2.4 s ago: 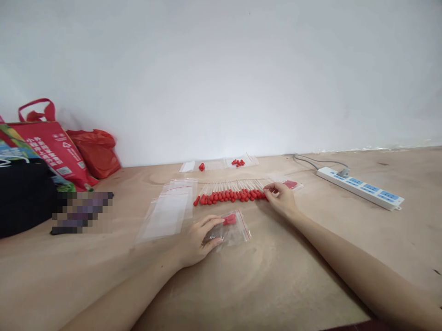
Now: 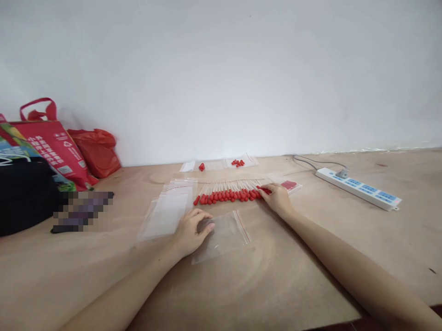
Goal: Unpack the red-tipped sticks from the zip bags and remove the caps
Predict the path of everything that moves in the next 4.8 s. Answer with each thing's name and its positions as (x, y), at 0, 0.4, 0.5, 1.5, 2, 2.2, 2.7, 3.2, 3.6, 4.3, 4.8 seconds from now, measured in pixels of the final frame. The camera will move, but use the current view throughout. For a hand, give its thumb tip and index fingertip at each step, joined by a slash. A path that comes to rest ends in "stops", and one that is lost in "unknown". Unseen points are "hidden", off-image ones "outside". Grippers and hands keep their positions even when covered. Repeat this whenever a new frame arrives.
clear zip bag: (221, 236) (220, 237) (220, 236) (172, 203) hidden hidden hidden hidden hidden hidden hidden
clear zip bag: (285, 182) (285, 182) (285, 182) (288, 180) (224, 257) (221, 252) (217, 263) (216, 263) stops
left hand: (212, 224)/(213, 220) (213, 227)/(211, 226) (210, 224)/(208, 226) (171, 198)/(170, 192) (227, 247)/(228, 223) (220, 241)/(222, 221) (228, 226)/(234, 224) (231, 227)/(232, 231) (231, 227)/(231, 232) (227, 224)/(228, 231) (226, 225)/(229, 233)
right hand: (260, 189)/(259, 189) (285, 180)/(291, 179) (289, 181)/(301, 181) (300, 165)/(297, 172) (231, 223)/(233, 216) (241, 235)/(237, 215) (237, 239)/(236, 216) (238, 239)/(237, 217) (238, 239)/(238, 217) (237, 233)/(230, 231) (237, 233)/(234, 237)

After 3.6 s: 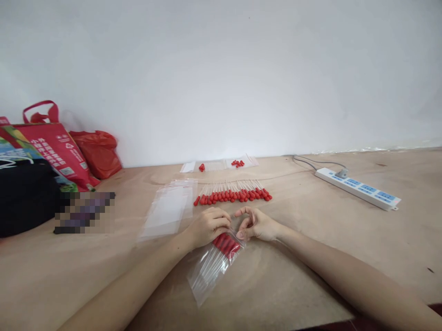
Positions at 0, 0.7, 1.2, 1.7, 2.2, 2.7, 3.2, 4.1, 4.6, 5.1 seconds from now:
clear zip bag: (215, 264) (214, 263) (214, 265) (214, 264) (223, 253) (222, 243) (222, 238) (223, 237) (218, 240) (218, 240)
bunch of red-tipped sticks: hidden hidden hidden hidden hidden (232, 242) (232, 239) (256, 210) (236, 205) (200, 193)
left hand: (231, 228)/(230, 232) (227, 224)/(228, 231) (226, 225)/(229, 233) (223, 227)/(228, 238) (224, 273)/(225, 232) (220, 256)/(228, 222) (219, 250)/(224, 222) (218, 249)/(223, 228) (225, 213)/(228, 214) (210, 190)/(209, 193)
right hand: (238, 239)/(237, 217) (236, 233)/(229, 231) (236, 233)/(234, 237) (236, 238)/(240, 242) (247, 235)/(236, 240) (234, 242)/(229, 226) (239, 249)/(238, 231) (265, 211)/(260, 205) (241, 215)/(239, 205) (238, 223)/(232, 216)

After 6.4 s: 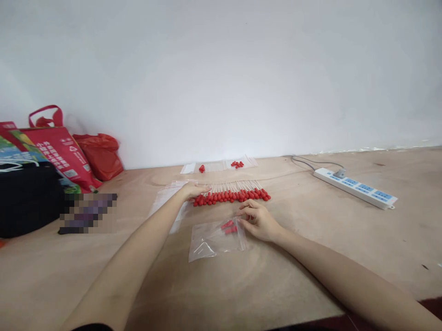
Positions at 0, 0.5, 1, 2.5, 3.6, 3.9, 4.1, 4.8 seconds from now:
clear zip bag: (218, 239) (218, 239) (224, 238) (223, 237) (225, 229) stops
bunch of red-tipped sticks: (225, 229) (225, 229) (225, 229) (242, 226) (256, 190) stops
left hand: (214, 192)/(201, 193) (209, 193)/(198, 193) (220, 237)/(223, 227) (221, 260)/(226, 227) (218, 250)/(227, 234) (219, 249)/(227, 233) unknown
right hand: (241, 221)/(237, 220) (241, 221)/(237, 220) (243, 232)/(244, 232) (247, 231)/(246, 225) (258, 191)/(249, 190) (256, 194)/(248, 193) (258, 191)/(253, 190) (260, 189)/(259, 190)

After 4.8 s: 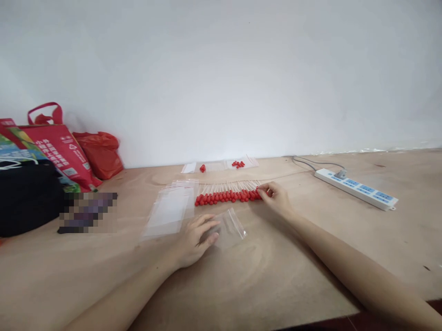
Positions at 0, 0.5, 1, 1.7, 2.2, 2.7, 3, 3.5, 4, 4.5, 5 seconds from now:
clear zip bag: (226, 230) (221, 229) (191, 217) (157, 224) (157, 224) hidden hidden hidden hidden hidden hidden
red rubber cap: hidden hidden hidden hidden (198, 202) (198, 202) (198, 199) (213, 216) (218, 216) (218, 219) (221, 220)
left hand: (216, 236)/(222, 225) (221, 223)/(223, 215) (192, 199)/(191, 197) (198, 219)/(200, 206) (217, 248)/(223, 226) (205, 202)/(202, 202) (205, 196)/(201, 200) (209, 216)/(209, 216) (215, 218)/(217, 215) (222, 220)/(224, 219) (218, 221)/(221, 226)
right hand: (262, 190)/(260, 190) (236, 251)/(226, 234) (238, 239)/(230, 225) (241, 237)/(234, 219) (244, 245)/(233, 220) (243, 242)/(233, 220) (243, 241)/(233, 220) (240, 222)/(237, 205) (232, 215)/(231, 215) (230, 219)/(227, 216) (231, 220)/(232, 223)

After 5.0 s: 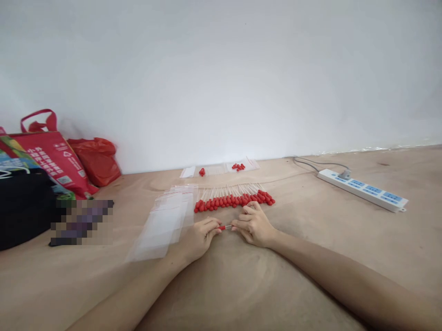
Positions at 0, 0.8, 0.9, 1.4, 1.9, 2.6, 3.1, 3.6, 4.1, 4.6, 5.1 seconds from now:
clear glass stick: (231, 226) (236, 220) (237, 217) (243, 215) stops
red rubber cap: (222, 227) (211, 223) (210, 222) (201, 219) (208, 220) (203, 221) stops
clear glass stick: hidden hidden hidden hidden hidden hidden hidden (234, 227) (232, 232) (231, 235) (248, 211)
red rubber cap: hidden hidden hidden hidden hidden (197, 205) (194, 213) (222, 228) (224, 231) (222, 236) (192, 218)
left hand: (219, 228)/(223, 233) (212, 224)/(215, 229) (209, 221)/(212, 226) (203, 220)/(204, 219) (210, 223)/(207, 219) (200, 202)/(197, 206) (200, 208)/(199, 211) (220, 229)/(220, 231) (223, 232)/(224, 236) (217, 234)/(217, 241) (193, 220)/(197, 213)
right hand: (233, 227)/(234, 230) (240, 223)/(241, 226) (243, 220)/(241, 222) (250, 215)/(248, 218) (238, 229)/(244, 224) (240, 222)/(243, 221) (244, 216)/(242, 206) (235, 229)/(231, 226) (235, 234)/(233, 233) (240, 234)/(238, 235) (254, 215)/(247, 212)

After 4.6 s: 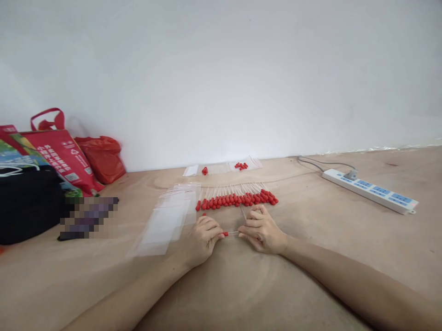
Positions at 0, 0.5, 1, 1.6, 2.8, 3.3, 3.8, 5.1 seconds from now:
clear glass stick: (234, 234) (251, 210) (250, 218) stops
red rubber cap: (224, 234) (194, 216) (200, 218) (201, 221) hidden hidden hidden hidden
clear glass stick: hidden hidden hidden hidden (238, 225) (234, 231) (246, 213) (246, 220)
red rubber cap: hidden hidden hidden (198, 205) (225, 227) (225, 232) (204, 221) (208, 221)
left hand: (219, 232)/(219, 239) (195, 218)/(199, 211) (202, 219)/(200, 219) (202, 209)/(199, 209) (219, 228)/(219, 226) (224, 232)/(224, 236) (203, 223)/(208, 224) (209, 223)/(215, 217)
right hand: (243, 232)/(241, 233) (257, 214)/(250, 211) (251, 216)/(249, 217) (244, 218)/(246, 216) (239, 225)/(236, 222) (239, 230)/(238, 232) (251, 216)/(248, 217) (243, 234)/(243, 214)

